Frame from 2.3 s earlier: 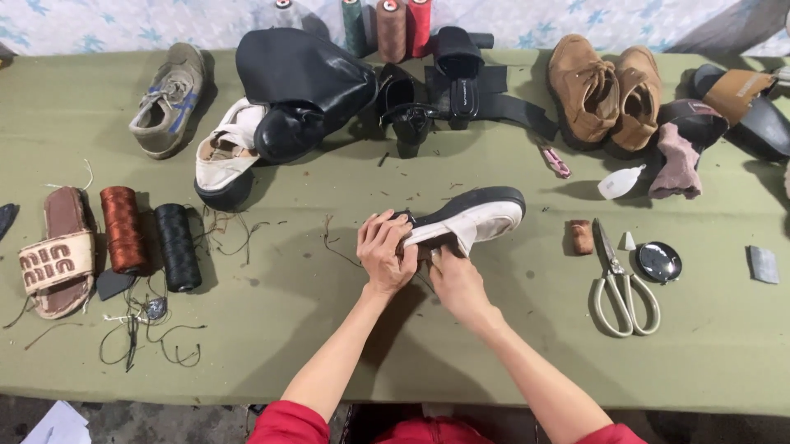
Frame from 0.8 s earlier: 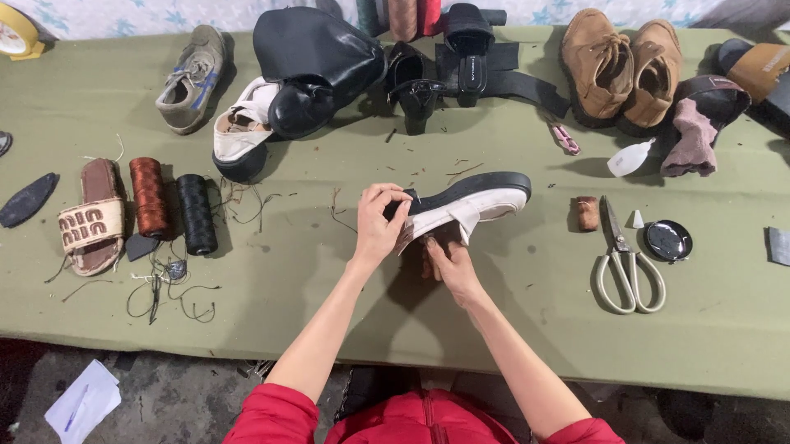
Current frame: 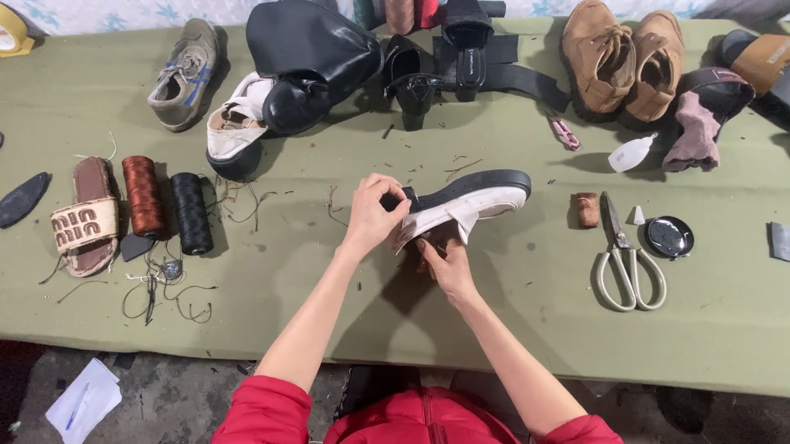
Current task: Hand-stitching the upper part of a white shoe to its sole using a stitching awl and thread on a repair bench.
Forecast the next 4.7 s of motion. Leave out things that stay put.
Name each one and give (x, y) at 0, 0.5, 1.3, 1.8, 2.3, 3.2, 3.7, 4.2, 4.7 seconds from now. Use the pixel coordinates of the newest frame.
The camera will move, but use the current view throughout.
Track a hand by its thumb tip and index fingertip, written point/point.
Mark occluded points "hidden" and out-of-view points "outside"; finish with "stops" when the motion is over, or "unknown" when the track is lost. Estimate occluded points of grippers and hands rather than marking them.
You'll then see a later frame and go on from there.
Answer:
dark stitching thread: (339, 220) (411, 193) (413, 181) hidden hidden hidden hidden hidden hidden
left hand: (408, 205)/(403, 203) (408, 196)/(406, 191) (421, 179)/(424, 167) (418, 147)/(422, 143) (404, 214)/(417, 186) (409, 217)/(413, 180) (410, 209)/(414, 180) (410, 217)/(410, 177) (414, 233)/(418, 185)
right hand: (418, 240)/(422, 247) (417, 240)/(422, 245) (419, 240)/(422, 244) (415, 239)/(418, 245) (420, 235)/(421, 243) (424, 240)/(430, 230) (420, 232)/(423, 246) (419, 236)/(423, 252) (419, 236)/(422, 255)

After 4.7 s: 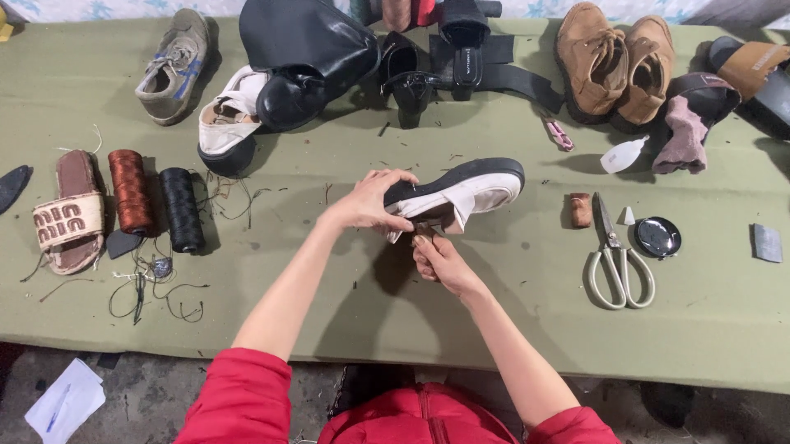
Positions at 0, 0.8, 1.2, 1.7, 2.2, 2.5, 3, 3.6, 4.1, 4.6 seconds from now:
left hand: (413, 231)/(417, 182) (411, 178)/(416, 176) (403, 181)/(402, 176) (396, 192)/(394, 187) (403, 178)/(402, 173) (395, 176)/(398, 163) (413, 220)/(413, 179) (409, 227)/(412, 183) (410, 213)/(410, 182) (411, 207)/(411, 179)

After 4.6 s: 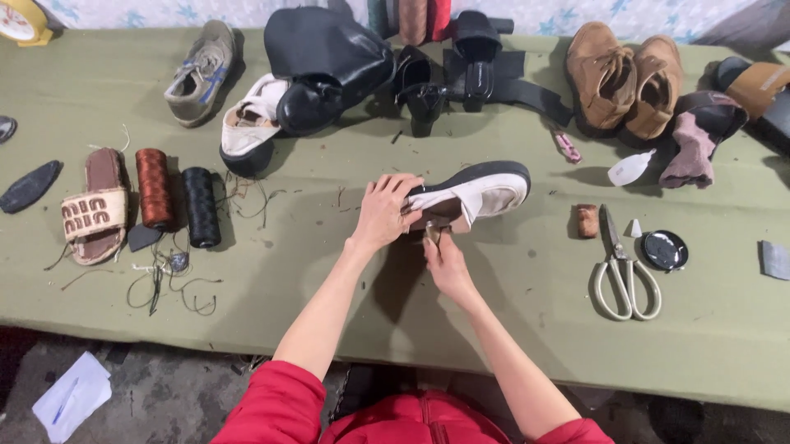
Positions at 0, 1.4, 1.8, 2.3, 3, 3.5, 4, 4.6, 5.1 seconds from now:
left hand: (420, 211)/(421, 183) (418, 202)/(411, 177) (419, 200)/(405, 180) (420, 196)/(405, 178) (416, 194)/(403, 177) (416, 195)/(406, 176) (418, 192)/(408, 178) stops
right hand: (427, 240)/(430, 245) (433, 234)/(437, 243) (432, 227)/(427, 234) (439, 226)/(434, 232) (433, 241)/(430, 255) (440, 243)/(447, 251) (438, 241)/(441, 254) (435, 239)/(432, 247) (441, 243)/(447, 255)

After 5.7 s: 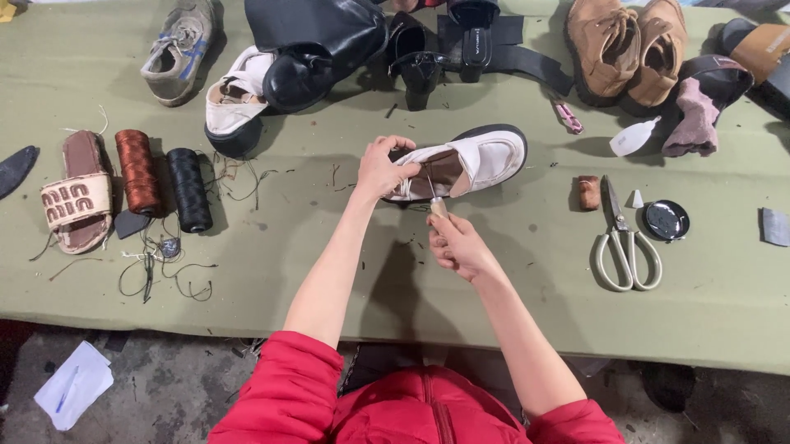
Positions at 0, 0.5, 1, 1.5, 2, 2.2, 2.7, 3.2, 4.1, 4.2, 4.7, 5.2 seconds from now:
wooden-handled stitching awl: (438, 207) (436, 216) (435, 212) (438, 207) (408, 210) (405, 210) (414, 249) (441, 200) (443, 198) (443, 199) (443, 200) (521, 198)
dark stitching thread: hidden hidden hidden (418, 229) (441, 222) stops
right hand: (433, 218)/(424, 225) (436, 228)/(443, 240) (430, 220)/(423, 227) (441, 203)/(426, 215) (403, 214)/(395, 216) (398, 207)/(395, 212) (413, 257)/(407, 269) (437, 214)/(441, 194) (441, 213)/(444, 195) (442, 213)/(444, 195) (443, 211)/(446, 195) (508, 208)/(531, 180)

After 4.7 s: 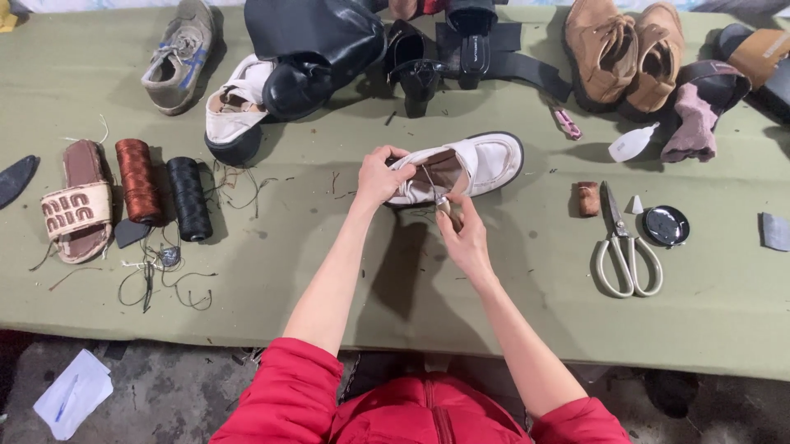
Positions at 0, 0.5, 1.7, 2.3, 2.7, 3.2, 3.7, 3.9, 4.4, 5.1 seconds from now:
wooden-handled stitching awl: (443, 205) (521, 202) (508, 200) stops
left hand: (417, 171)/(408, 158) (417, 176)/(407, 161) (414, 184)/(407, 169) stops
right hand: (444, 216)/(446, 200) (508, 212)/(531, 184) (429, 182)/(427, 180) (425, 179)/(425, 183) (429, 183)/(426, 190) (429, 188)/(427, 185) (425, 184)/(425, 190) (427, 187)/(428, 193) (434, 193)/(434, 188) (428, 185)/(435, 190)

